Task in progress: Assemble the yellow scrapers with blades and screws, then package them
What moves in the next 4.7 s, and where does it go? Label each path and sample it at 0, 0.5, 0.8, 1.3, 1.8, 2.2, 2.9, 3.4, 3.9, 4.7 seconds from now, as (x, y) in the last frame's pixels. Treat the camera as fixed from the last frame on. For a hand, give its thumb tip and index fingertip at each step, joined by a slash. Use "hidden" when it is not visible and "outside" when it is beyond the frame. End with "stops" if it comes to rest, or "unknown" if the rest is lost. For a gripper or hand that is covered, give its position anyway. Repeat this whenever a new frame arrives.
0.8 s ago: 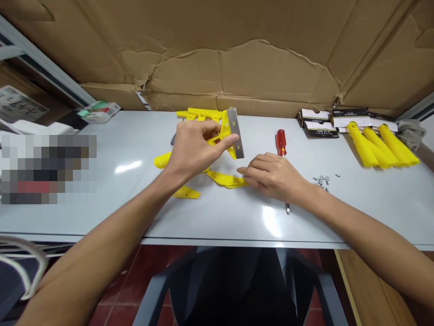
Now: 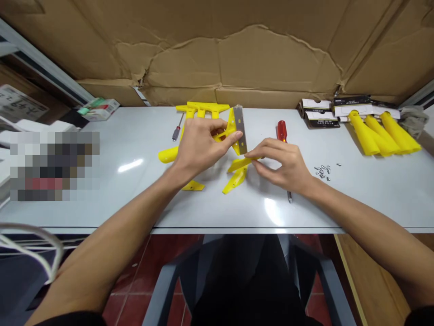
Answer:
yellow scraper with metal blade: (212, 140) (221, 152) (221, 150) (225, 153) (229, 156) (230, 155) (208, 120) (212, 135) (232, 165) (229, 165)
yellow plastic clamp plate: (241, 164) (262, 155) (263, 147) (259, 146) (257, 147) (261, 146) (234, 108) (247, 120) (281, 169) (278, 168)
small metal screw: hidden hidden hidden hidden hidden hidden hidden hidden (299, 153) (270, 159)
left hand: (239, 132)/(213, 142) (250, 146)/(228, 155) (251, 147)/(230, 156) (250, 148)/(234, 158) (255, 156)/(243, 162) (256, 153)/(239, 164) (240, 124)/(227, 121) (237, 133)/(241, 130) (257, 186)/(261, 182) (256, 190)/(264, 191)
right hand: (255, 159)/(247, 157) (265, 141)/(264, 132) (268, 136)/(272, 133) (259, 149)/(263, 140) (255, 152)/(261, 147) (257, 150)/(265, 149) (254, 155)/(263, 172) (297, 145)/(295, 149) (298, 155)/(296, 156) (273, 160)/(268, 158)

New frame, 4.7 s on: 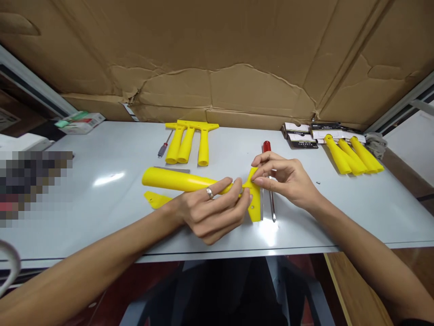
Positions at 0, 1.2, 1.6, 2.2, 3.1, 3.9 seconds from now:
yellow scraper with metal blade: (214, 187) (200, 162) (137, 122) (225, 197) stops
yellow plastic clamp plate: (254, 195) (220, 154) (107, 98) (242, 169) stops
small metal screw: (252, 181) hidden hidden (232, 162) stops
small metal screw: hidden hidden hidden (265, 173) (250, 179) (251, 181)
left hand: (240, 212)/(247, 212) (226, 160)/(221, 157) (228, 153)/(224, 143) (255, 184)/(243, 168) (253, 184)/(241, 169) (257, 187)/(247, 170)
right hand: (254, 182)/(251, 180) (309, 183)/(308, 184) (308, 180)/(306, 181) (268, 175)/(265, 173) (256, 184)/(251, 179) (255, 186)/(253, 180)

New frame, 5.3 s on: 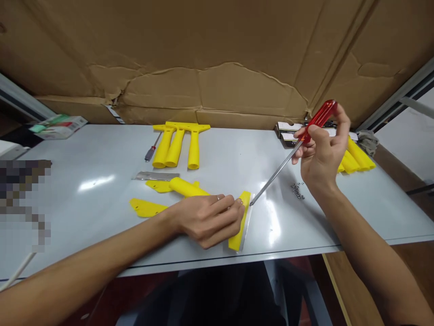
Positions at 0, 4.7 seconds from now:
yellow scraper with metal blade: (214, 206) (211, 195)
yellow plastic clamp plate: (239, 222) (243, 207)
left hand: (238, 218)/(243, 229) (240, 199)/(230, 208)

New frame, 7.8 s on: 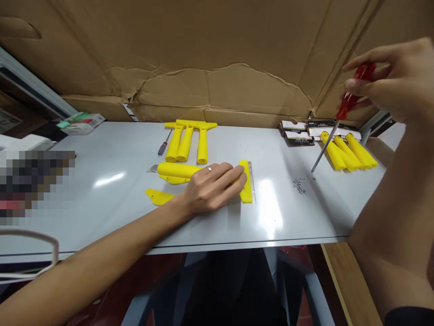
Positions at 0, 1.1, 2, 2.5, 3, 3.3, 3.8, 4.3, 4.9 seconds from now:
red-handled screwdriver: hidden (347, 113) (291, 124) (291, 121) (293, 121) (295, 119) (295, 117) (292, 119) (300, 103)
left hand: (239, 179)/(243, 180) (242, 195)/(240, 196) (244, 193)/(243, 195) (244, 191)/(243, 194) (244, 188)/(243, 191) (243, 185)/(242, 191) (241, 187)/(245, 188) (245, 189)/(249, 186) (242, 187)/(249, 188)

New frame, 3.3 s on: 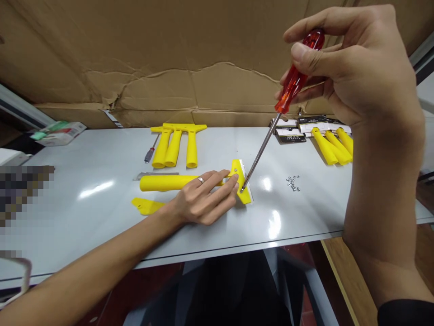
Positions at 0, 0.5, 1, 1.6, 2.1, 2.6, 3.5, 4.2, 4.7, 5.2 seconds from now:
yellow scraper with metal blade: (201, 183) (202, 183) (203, 184) (202, 181) (192, 177) (199, 177) (188, 158) (226, 206) (227, 208) (227, 209)
yellow plastic clamp plate: (241, 181) (241, 180) (242, 183) (241, 179) (237, 174) (238, 173) (217, 141) (250, 184) (255, 191) (256, 193)
red-handled screwdriver: (279, 114) (279, 112) (275, 114) (281, 96) (316, 74) (313, 102) (311, 124) (321, 111) (294, 104) (295, 104)
left hand: (233, 187)/(233, 192) (231, 189)/(235, 189) (235, 191)/(240, 187) (232, 188)/(239, 189) (227, 184)/(235, 187) (225, 179)/(236, 178) (216, 141)/(211, 138) (255, 182)/(244, 181) (255, 186)/(245, 186) (257, 187)/(247, 187)
right hand: (289, 57)/(282, 42) (288, 52)/(282, 39) (267, 61)/(275, 40) (294, 25)/outside outside unknown

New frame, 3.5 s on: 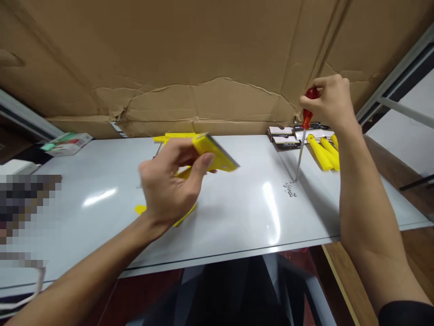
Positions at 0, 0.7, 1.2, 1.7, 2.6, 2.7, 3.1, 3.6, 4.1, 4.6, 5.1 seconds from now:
yellow scraper with metal blade: (189, 169) (224, 212) (225, 215) (225, 216) (216, 209) (214, 206) (212, 201) (206, 187) stops
yellow plastic clamp plate: (215, 153) (247, 191) (252, 197) (252, 200) (244, 200) (243, 197) (237, 194) (242, 187) stops
red-handled screwdriver: (304, 132) (313, 121) (284, 118) (285, 117) (344, 87) (352, 82) (344, 83) (279, 121) (276, 122) (275, 122) (273, 126)
left hand: (214, 153)/(209, 150) (252, 189)/(241, 188) (251, 193)/(242, 193) (253, 194)/(244, 194) (245, 198)/(229, 196) (243, 193)/(229, 193) (235, 195)/(234, 192) (231, 198)/(242, 198) (231, 196)/(236, 199) (231, 195)/(235, 199) (232, 196)/(239, 201)
right hand: (305, 101)/(304, 101) (320, 84)/(316, 77) (295, 58)/(292, 71) (295, 64)/(293, 72) unknown

